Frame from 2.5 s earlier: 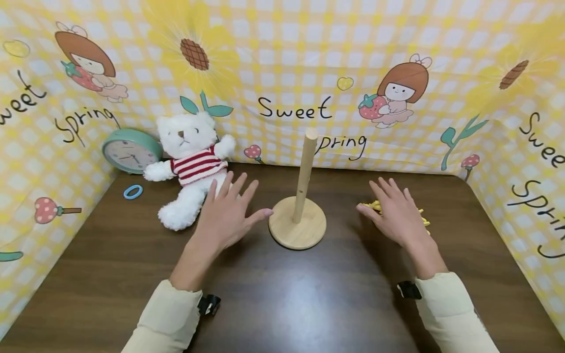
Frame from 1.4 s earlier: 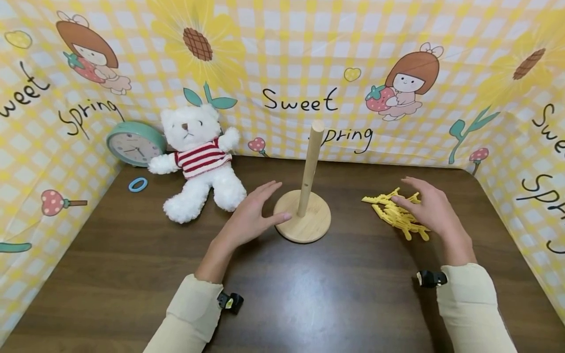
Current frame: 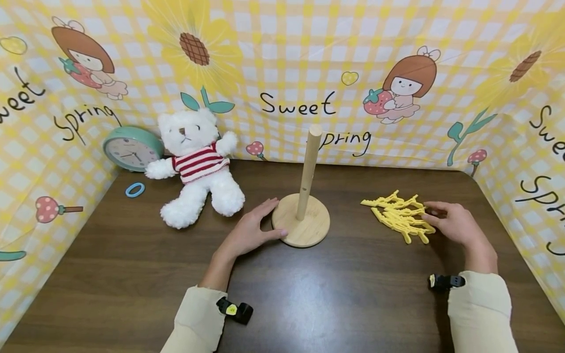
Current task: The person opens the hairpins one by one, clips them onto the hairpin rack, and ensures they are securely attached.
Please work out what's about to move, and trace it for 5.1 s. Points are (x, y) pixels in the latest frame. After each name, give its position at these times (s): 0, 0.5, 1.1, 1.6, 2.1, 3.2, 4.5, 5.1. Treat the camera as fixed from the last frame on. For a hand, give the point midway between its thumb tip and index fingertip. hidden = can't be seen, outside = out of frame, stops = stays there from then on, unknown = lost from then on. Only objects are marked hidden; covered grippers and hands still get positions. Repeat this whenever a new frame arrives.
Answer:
yellow branch-shaped hairpin: (400, 211) (401, 210) (402, 206) (395, 203) (388, 204) (352, 210) (326, 215) (308, 216)
right hand: (411, 209) (410, 208) (411, 204) (402, 203) (397, 201) (362, 209) (335, 215) (319, 216)

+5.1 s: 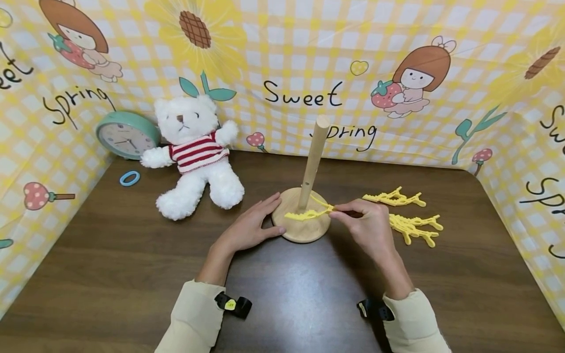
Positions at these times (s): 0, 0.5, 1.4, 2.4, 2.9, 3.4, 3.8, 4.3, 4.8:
right hand: (321, 212) (315, 211) (321, 203) (318, 205) (319, 204) (325, 202) (340, 199) (363, 195) (390, 194)

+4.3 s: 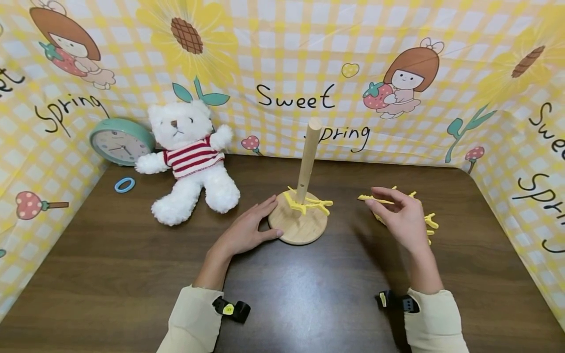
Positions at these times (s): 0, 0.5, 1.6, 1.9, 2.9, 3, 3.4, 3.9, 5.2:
yellow branch-shaped hairpin: (406, 219) (406, 219) (406, 219) (406, 219) (412, 216) (411, 215) (414, 204) (407, 192) (335, 193)
right hand: (358, 195) (385, 193) (418, 205) (417, 209) (417, 221) (417, 221) (423, 211) (417, 199) (348, 194)

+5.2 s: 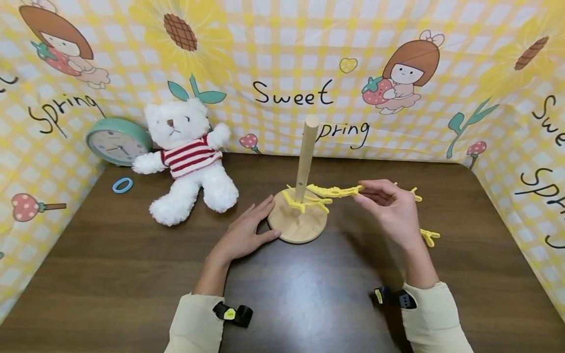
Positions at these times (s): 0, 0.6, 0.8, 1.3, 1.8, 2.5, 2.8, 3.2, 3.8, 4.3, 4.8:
yellow branch-shaped hairpin: (334, 192) (317, 195) (309, 196) (304, 192) stops
right hand: (348, 192) (329, 195) (321, 195) (315, 193) (315, 191) (320, 188) (328, 187) (347, 186) (372, 180) (390, 178) (398, 179)

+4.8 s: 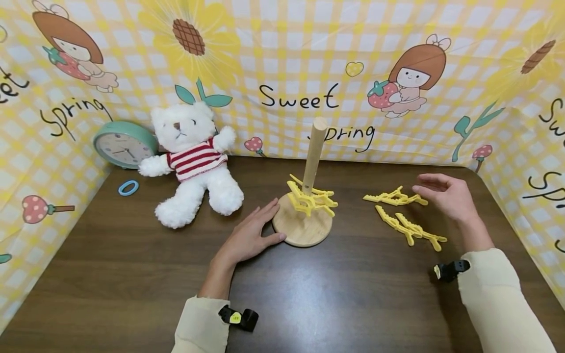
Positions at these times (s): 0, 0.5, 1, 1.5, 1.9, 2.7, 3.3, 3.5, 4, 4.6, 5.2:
yellow branch-shaped hairpin: (405, 200) (405, 200) (404, 200) (404, 199) (406, 197) (398, 186) (385, 184) (382, 184) (376, 181) (364, 180) (342, 184)
right hand: (404, 182) (406, 190) (406, 195) (405, 196) (409, 194) (405, 187) (392, 185) (391, 185) (388, 184) (377, 183) (357, 184)

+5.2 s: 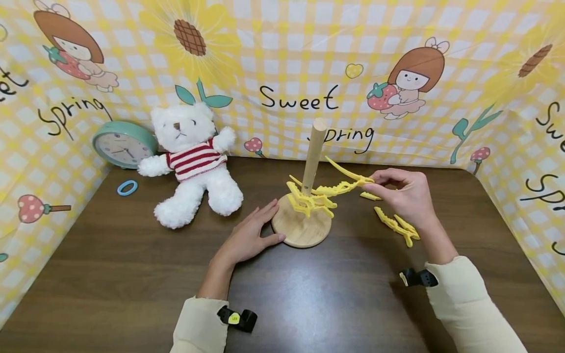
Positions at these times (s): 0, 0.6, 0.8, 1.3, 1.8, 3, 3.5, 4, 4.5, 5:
yellow branch-shaped hairpin: (342, 184) (323, 181) (316, 184) (310, 184) (312, 181) stops
right hand: (356, 185) (339, 182) (331, 185) (325, 186) (326, 184) (343, 184) (359, 182) (371, 179) (384, 185) (384, 190)

